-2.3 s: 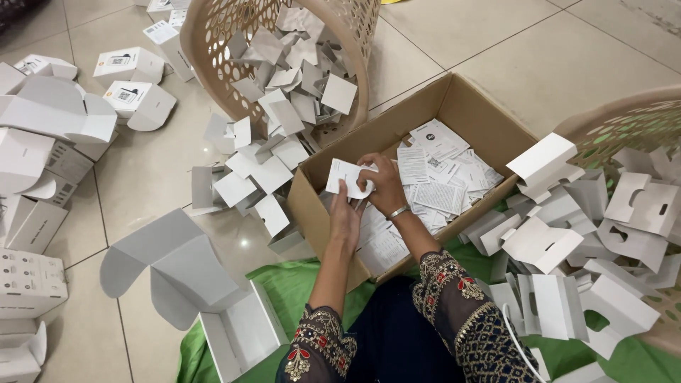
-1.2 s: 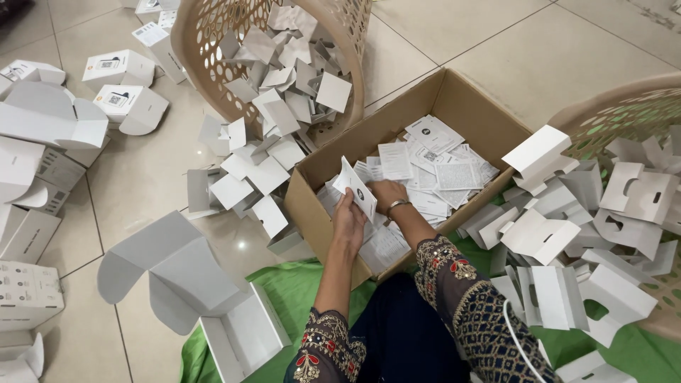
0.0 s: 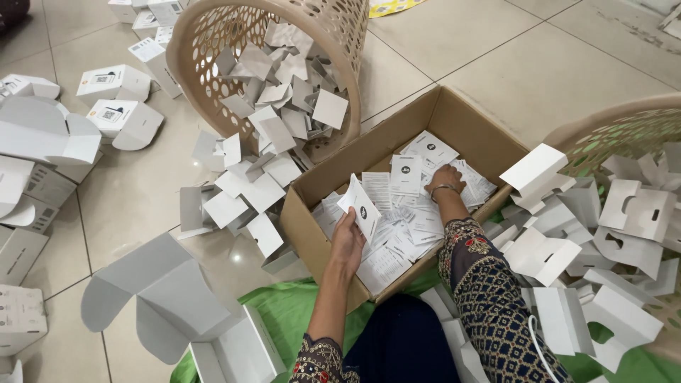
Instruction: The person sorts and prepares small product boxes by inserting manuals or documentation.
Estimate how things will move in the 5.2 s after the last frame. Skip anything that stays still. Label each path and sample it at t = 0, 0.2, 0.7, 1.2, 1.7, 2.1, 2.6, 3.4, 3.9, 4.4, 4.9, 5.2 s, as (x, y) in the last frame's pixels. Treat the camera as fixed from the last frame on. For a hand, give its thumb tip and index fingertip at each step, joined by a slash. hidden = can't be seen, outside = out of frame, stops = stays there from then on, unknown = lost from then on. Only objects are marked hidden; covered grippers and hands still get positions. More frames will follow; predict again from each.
bunch of white Jio manuals: (361, 207) (362, 208) (366, 202) (369, 202) (396, 214) (284, 297) (260, 336) (253, 344) stops
folded white cardboard insert: hidden hidden hidden hidden hidden hidden hidden hidden hidden (505, 357) (504, 350) (370, 360)
white Jio leaflet: (434, 150) (434, 159) (435, 162) stops
left hand: (351, 207)/(364, 199) (353, 208)/(367, 201) (353, 205)/(362, 197) (355, 205)/(363, 201) (384, 220)/(385, 205) (265, 307)/(273, 297) (229, 346)/(224, 343) (225, 359)/(218, 357) (265, 313)/(261, 296) (465, 312)/(466, 299) (466, 310)/(457, 299) (334, 326)/(336, 316)
right hand: (426, 187)/(444, 169) (422, 190)/(435, 162) (398, 162)/(400, 157) (389, 197)/(393, 194) (387, 188)/(392, 184) (309, 306)/(311, 297) (260, 353)/(266, 328) (236, 362)/(235, 337) (213, 259)/(213, 251) (483, 291)/(476, 265) (470, 279)/(476, 280) (361, 332)/(358, 309)

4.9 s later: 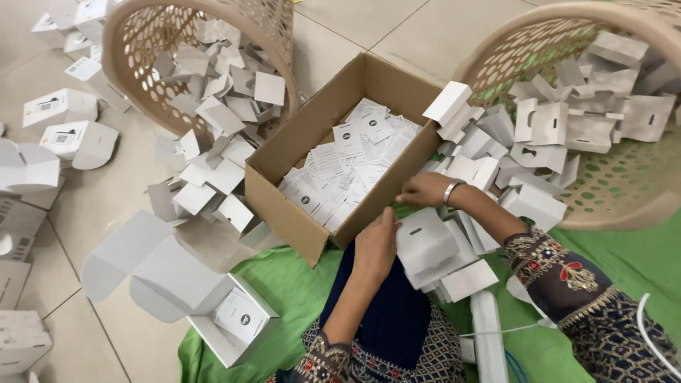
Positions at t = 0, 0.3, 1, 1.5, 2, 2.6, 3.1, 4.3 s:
white product box with hinged lid: (213, 298) (213, 298) (213, 298) (213, 298) (213, 298) (213, 298) (211, 306) (205, 310)
folded white cardboard insert: (426, 245) (299, 263) (157, 355) (160, 352) (179, 354) (195, 346) stops
white cardboard insert with round hole: (254, 241) (254, 241) (254, 241) (254, 241) (254, 241) (254, 241) (251, 241) (222, 293)
left hand: (398, 227)/(390, 221) (276, 250)/(273, 239) (148, 340)/(178, 309) (192, 319)/(187, 310) (208, 312)/(202, 305) (193, 301)/(198, 300) (201, 297)/(201, 288) (189, 302)/(198, 299)
right hand: (401, 205)/(410, 207) (299, 250)/(300, 240) (181, 359)/(172, 330) (200, 332)/(196, 306) (207, 323)/(186, 316) (220, 309)/(209, 300) (242, 253)/(243, 245) (214, 277)/(223, 254)

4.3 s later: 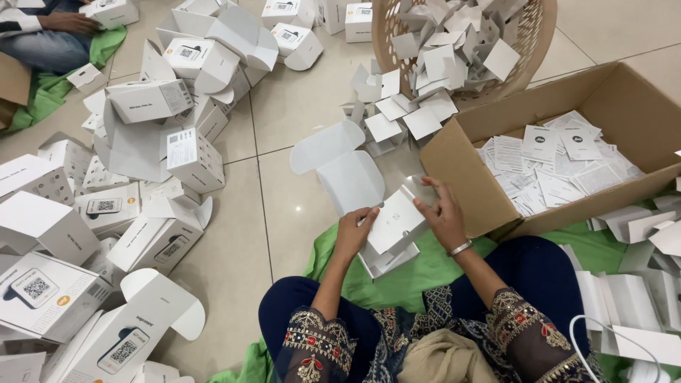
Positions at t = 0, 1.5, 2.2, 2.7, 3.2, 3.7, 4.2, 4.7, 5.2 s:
white product box with hinged lid: (370, 223) (370, 223) (370, 223) (368, 220) (367, 214) (367, 212) (382, 229) stops
white cardboard insert with round hole: (398, 218) (385, 244) (382, 240) (378, 240) (374, 229) (372, 224) (385, 241) (385, 241) hidden
left hand: (375, 209)/(374, 211) (361, 222)/(357, 224) (356, 214)/(352, 217) (359, 247)/(341, 232) (356, 217)/(321, 208) (302, 196)/(325, 187) (310, 194)/(335, 192) (336, 198)/(340, 196) (350, 209)/(346, 196)
right hand: (418, 200)/(428, 185) (389, 222)/(385, 205) (380, 236)/(375, 208) (385, 245)/(363, 225) (380, 232)/(376, 227) (374, 249)/(376, 245) (415, 227)/(418, 223) (415, 227)/(408, 217) (416, 228)/(412, 220)

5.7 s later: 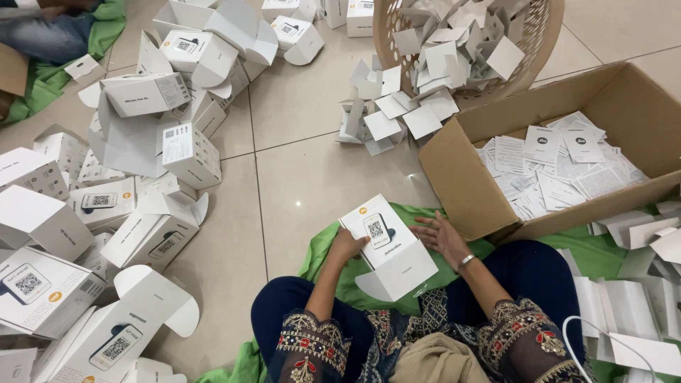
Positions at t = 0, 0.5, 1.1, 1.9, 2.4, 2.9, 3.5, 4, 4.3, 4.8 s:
white product box with hinged lid: (385, 245) (385, 241) (380, 202) (380, 200) (377, 198) (378, 205) (358, 222) outside outside hidden
left hand: (367, 237)/(344, 229) (371, 237)/(346, 238) (343, 197)/(347, 192) (343, 196)/(350, 194) (356, 207)/(348, 202) (362, 226)/(348, 206) (332, 199)/(324, 184) (326, 191)/(319, 180) (326, 190)/(316, 179) (288, 204)/(270, 202)
right hand: (438, 213)/(418, 219) (400, 236)/(403, 233) (414, 192)/(400, 188) (419, 191)/(406, 187) (412, 198)/(408, 195) (404, 215)/(409, 199) (384, 200)/(382, 204) (381, 10)/(372, 25) (341, 158)/(339, 147) (303, 269)/(301, 255)

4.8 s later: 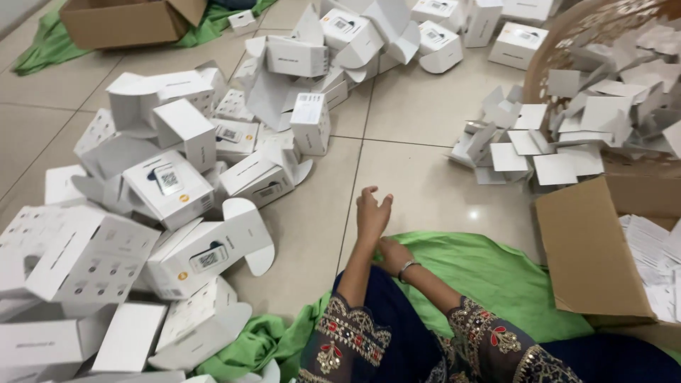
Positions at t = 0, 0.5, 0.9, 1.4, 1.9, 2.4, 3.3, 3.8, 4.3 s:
white product box with QR picture: (204, 253) (194, 249) (218, 242) (457, 208) (521, 243) (478, 254) (467, 255) stops
left hand: (387, 196)/(370, 188) (266, 211)/(254, 199) (297, 218)/(294, 211) (461, 179)/(461, 170) (419, 165)/(413, 157) (458, 218)/(436, 210) (492, 226)/(466, 197) (675, 279)/outside (622, 268)/(625, 264)
right hand: (370, 260)/(371, 247) (369, 265)/(364, 252) (369, 267)/(363, 248) (440, 253)/(462, 226) (481, 275)/(486, 264) (427, 278)/(449, 255) (594, 225)/(589, 232) (629, 314)/(641, 310) outside

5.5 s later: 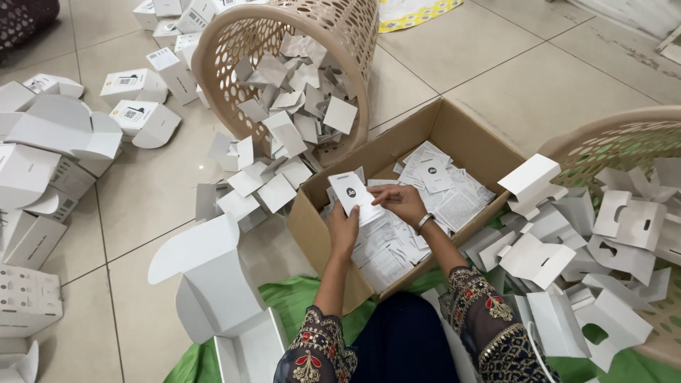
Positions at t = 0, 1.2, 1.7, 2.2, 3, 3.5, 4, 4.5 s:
small bunch of white Jio manuals: (354, 197) (361, 200) (363, 207) (358, 207) (347, 217) stops
white printed leaflet: hidden hidden hidden (388, 185) (425, 191) hidden hidden hidden
left hand: (352, 203)/(350, 199) (345, 202)/(345, 199) (338, 197)/(341, 197) (332, 198)/(335, 199) (333, 197)/(341, 199) (332, 198)/(338, 202) (329, 198)/(333, 204) (329, 199)/(332, 205)
right hand: (380, 199)/(373, 191) (378, 187)/(377, 188) (376, 191)/(376, 189) (401, 172)/(401, 172) (427, 175)/(422, 176) (376, 210)/(377, 197) (348, 199)/(341, 187) (360, 186)/(358, 180)

